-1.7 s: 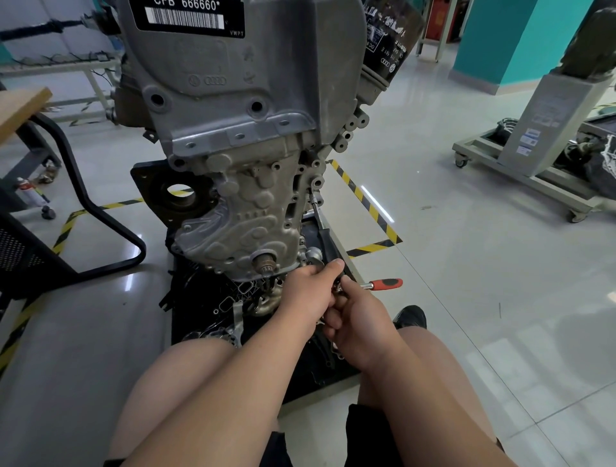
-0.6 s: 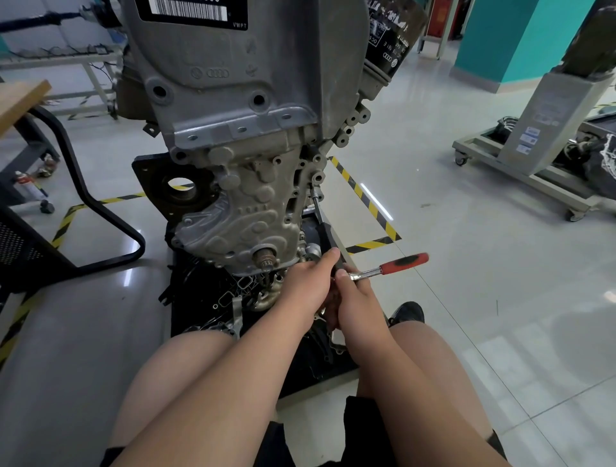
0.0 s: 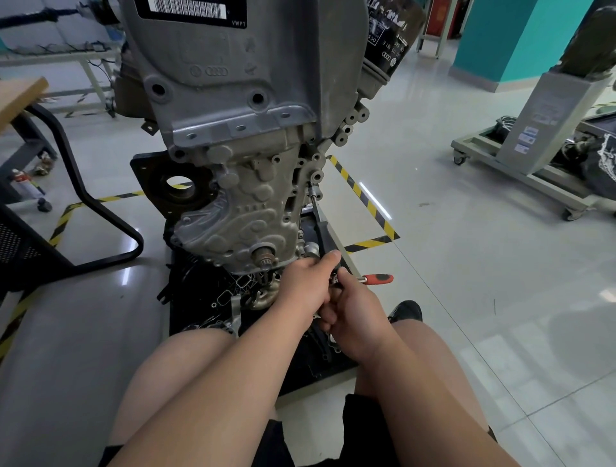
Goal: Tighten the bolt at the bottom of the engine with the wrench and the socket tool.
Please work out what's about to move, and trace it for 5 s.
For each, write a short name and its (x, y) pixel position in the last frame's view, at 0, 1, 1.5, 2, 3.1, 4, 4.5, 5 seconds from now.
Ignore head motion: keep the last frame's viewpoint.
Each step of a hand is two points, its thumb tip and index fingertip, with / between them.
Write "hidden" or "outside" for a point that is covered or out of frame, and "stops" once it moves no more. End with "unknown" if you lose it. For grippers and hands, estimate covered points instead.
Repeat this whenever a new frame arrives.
red-handled ratchet wrench: (367, 279) (375, 276) (371, 278) (365, 259) (372, 278) (380, 274) (377, 277) (350, 254)
right hand: (334, 269)/(318, 287) (337, 270)/(319, 291) (334, 271)/(320, 295) (326, 276)/(344, 244) (334, 271)/(324, 293) (339, 270)/(327, 285) (337, 273)/(326, 291) (330, 274)/(348, 252)

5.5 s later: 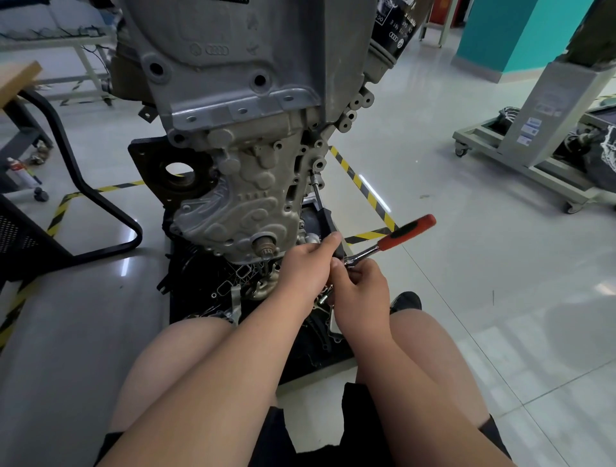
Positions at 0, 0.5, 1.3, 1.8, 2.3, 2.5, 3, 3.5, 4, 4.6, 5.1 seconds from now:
red-handled ratchet wrench: (383, 245) (349, 267) (364, 272) (381, 256) (394, 251) (395, 246) (400, 244) (402, 248) (398, 248) stops
black-handled socket driver: (325, 223) (330, 222) (330, 215) (325, 223) (332, 222) (333, 219) (334, 217) (342, 225) stops
left hand: (337, 231)/(340, 264) (344, 238)/(346, 264) (331, 227)/(331, 253) (332, 237)/(341, 261) (339, 232)/(347, 257) (341, 231)/(350, 254) (340, 221)/(346, 244) (324, 184)/(337, 193) (320, 189)/(333, 200) stops
right hand: (333, 257)/(341, 272) (349, 255)/(329, 268) (338, 258)/(316, 290) (344, 250)/(331, 267) (350, 251)/(346, 258) (353, 248)/(349, 254) (357, 246)/(353, 252) (360, 252)/(360, 260) (357, 253)/(359, 259) stops

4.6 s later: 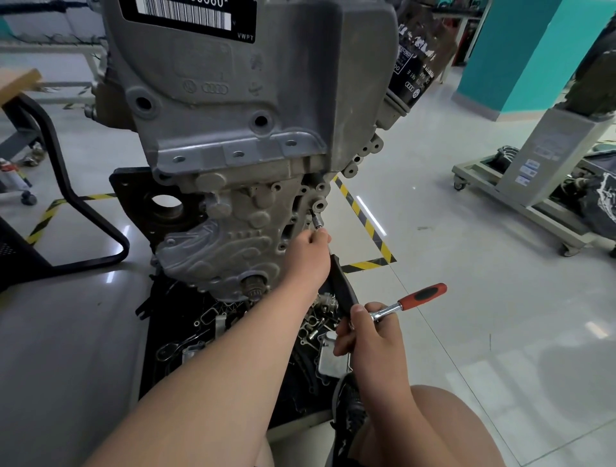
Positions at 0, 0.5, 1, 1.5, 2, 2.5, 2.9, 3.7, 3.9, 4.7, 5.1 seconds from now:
red-handled ratchet wrench: (400, 304) (399, 305) (387, 314) (384, 315) (385, 314) (363, 317) (356, 321) (385, 321) (360, 318) (400, 276) (382, 293)
left hand: (319, 227)/(332, 241) (316, 228)/(328, 241) (318, 228)/(326, 242) (319, 228)/(326, 244) (321, 227)/(325, 244) (325, 227)/(335, 247) (344, 261)/(348, 287) (344, 262)/(347, 289) (349, 274)/(353, 299) (352, 265)/(359, 288) (337, 268)/(349, 288)
right hand: (354, 306)/(353, 314) (354, 306)/(351, 316) (354, 306)/(348, 316) (353, 306)/(348, 314) (353, 305)/(347, 315) (357, 295)/(350, 299) (347, 300)/(335, 310) (356, 302)/(335, 315) (356, 303)/(332, 306) (354, 294)/(354, 285) (339, 305)/(337, 291)

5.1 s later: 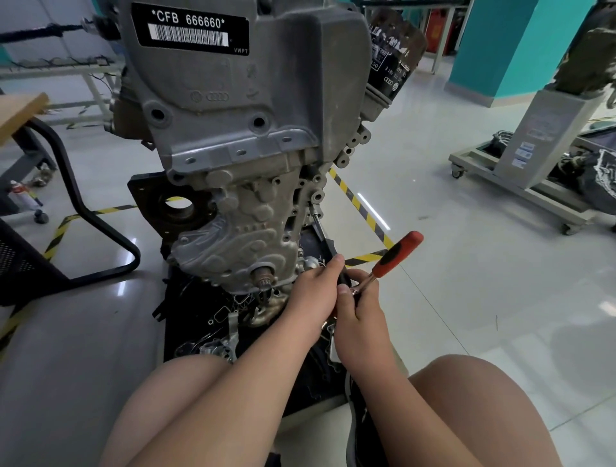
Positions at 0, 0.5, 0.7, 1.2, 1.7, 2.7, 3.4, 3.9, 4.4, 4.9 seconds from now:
red-handled ratchet wrench: (379, 270) (388, 273) (390, 271) (398, 267) (419, 282) (420, 280) (398, 297) (383, 302) (375, 305) (374, 308)
black-handled socket driver: (329, 249) (328, 249) (330, 249) (335, 249) (345, 270) (362, 274) (346, 290) (325, 295) stops
left hand: (338, 251)/(349, 269) (341, 255)/(350, 279) (343, 255)/(350, 280) (348, 254)/(354, 275) (294, 271)/(308, 263) (304, 256)/(315, 261) (298, 286)/(309, 287) (305, 269)/(317, 275) stops
right hand: (341, 284)/(338, 272) (350, 279)/(336, 286) (353, 276)/(336, 284) (354, 270)/(330, 274) (362, 284)/(359, 304) (372, 290)/(364, 318) (357, 302)/(361, 315) (344, 308)/(337, 320) (338, 312)/(330, 315) (337, 313)/(329, 315)

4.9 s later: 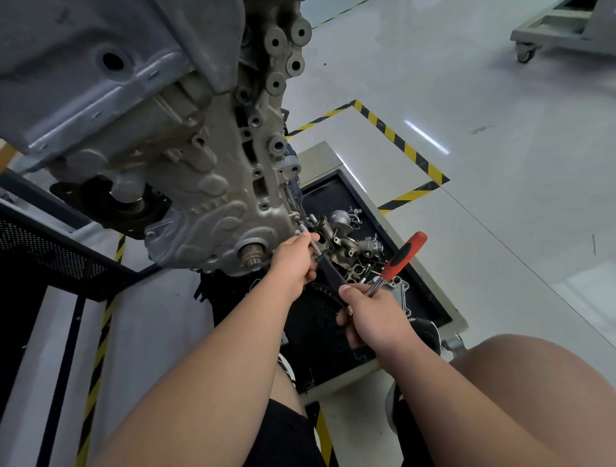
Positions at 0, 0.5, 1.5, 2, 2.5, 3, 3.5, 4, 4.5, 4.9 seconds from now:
red-handled ratchet wrench: (390, 272) (382, 271) (390, 279) (331, 306) (350, 302) (355, 296) (362, 292) (357, 288) (371, 297) (396, 273)
black-handled socket driver: (326, 267) (324, 264) (320, 265) (323, 262) (311, 264) (310, 263) (310, 261) (313, 266) (321, 276) (322, 263)
left hand: (304, 235)/(321, 238) (303, 234)/(319, 238) (330, 261)/(327, 282) (336, 261)/(335, 284) (329, 268)/(320, 289) (328, 264)/(325, 280) (323, 264)/(323, 287) (317, 276)/(319, 289) (311, 290)/(322, 288) (302, 277)/(315, 276)
right hand: (342, 285)/(334, 288) (340, 284)/(337, 304) (344, 276)/(330, 302) (327, 307)/(340, 287) (322, 294)/(324, 322) (316, 299)/(322, 323) (318, 296)/(301, 314) (320, 293)/(321, 320) (336, 301)/(336, 324) (349, 286)/(345, 303)

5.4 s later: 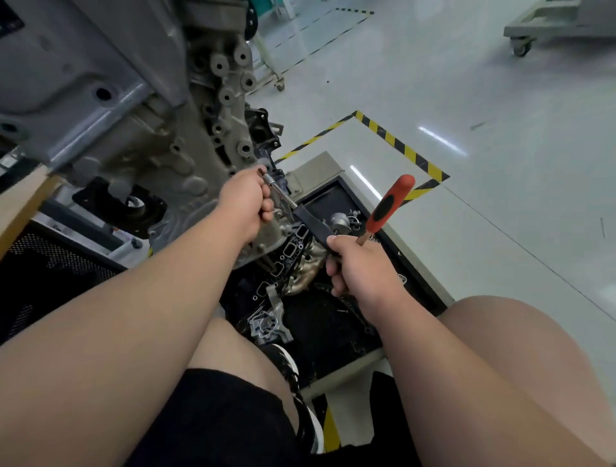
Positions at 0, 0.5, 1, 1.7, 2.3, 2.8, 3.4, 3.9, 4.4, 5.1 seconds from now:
red-handled ratchet wrench: (375, 221) (363, 211) (360, 205) (235, 261) (182, 259) (178, 262) (233, 290) (226, 296) (215, 309) (228, 324)
black-handled socket driver: (306, 218) (304, 210) (297, 211) (194, 291) (157, 255) (161, 276) (210, 312) (210, 317) (212, 332) (215, 333)
left hand: (256, 187)/(267, 168) (261, 166)/(258, 158) (248, 181)/(245, 176) (161, 288)/(168, 282) (162, 252)/(160, 258) (156, 290)/(150, 294) (192, 322)/(186, 320) (199, 323)/(194, 319) (193, 310)/(186, 318) (188, 301)/(187, 306)
right hand: (328, 237)/(328, 261) (327, 229)/(331, 247) (323, 226)/(325, 247) (220, 291)/(219, 314) (175, 271)/(171, 281) (173, 285)/(173, 291) (223, 318)/(225, 328) (219, 326)/(224, 329) (216, 343)/(219, 353) (223, 347)/(212, 361)

